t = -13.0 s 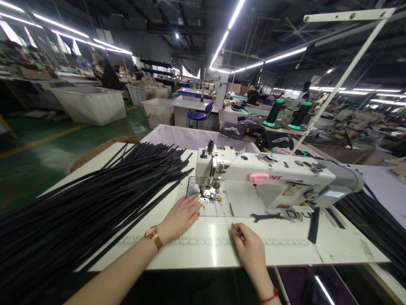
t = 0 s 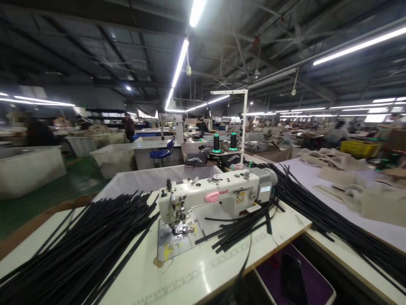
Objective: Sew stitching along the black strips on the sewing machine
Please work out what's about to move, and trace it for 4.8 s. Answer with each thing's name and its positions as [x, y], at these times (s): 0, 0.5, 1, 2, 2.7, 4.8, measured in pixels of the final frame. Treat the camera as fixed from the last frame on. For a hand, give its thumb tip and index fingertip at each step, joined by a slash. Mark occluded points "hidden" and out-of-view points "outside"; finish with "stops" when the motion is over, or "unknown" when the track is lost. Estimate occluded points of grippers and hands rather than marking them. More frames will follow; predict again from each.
black fabric strip: hidden [129, 295] [171, 277] [177, 267] [178, 268] [177, 254]
small metal thread snips: hidden hidden hidden [184, 247] [184, 248] [191, 258]

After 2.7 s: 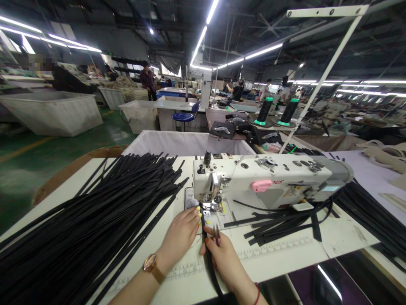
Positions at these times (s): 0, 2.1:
black fabric strip: [209, 254] [208, 239]
small metal thread snips: [217, 236] [227, 252]
left hand: [196, 224]/[204, 216] [185, 200]/[185, 206]
right hand: [207, 238]/[203, 229] [220, 253]/[222, 250]

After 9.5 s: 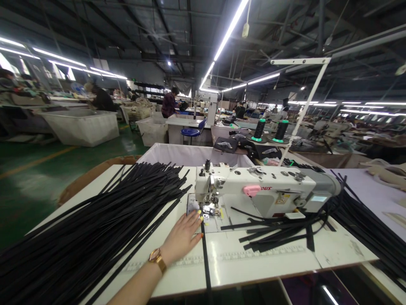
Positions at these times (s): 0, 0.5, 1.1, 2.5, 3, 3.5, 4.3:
black fabric strip: [206, 254] [205, 258] [203, 237] [197, 208] hidden hidden [197, 210]
small metal thread snips: hidden [237, 280] [221, 253] stops
left hand: [201, 234]/[204, 218] [201, 234]/[204, 219] [201, 234]/[204, 218] [195, 212]/[200, 207] unknown

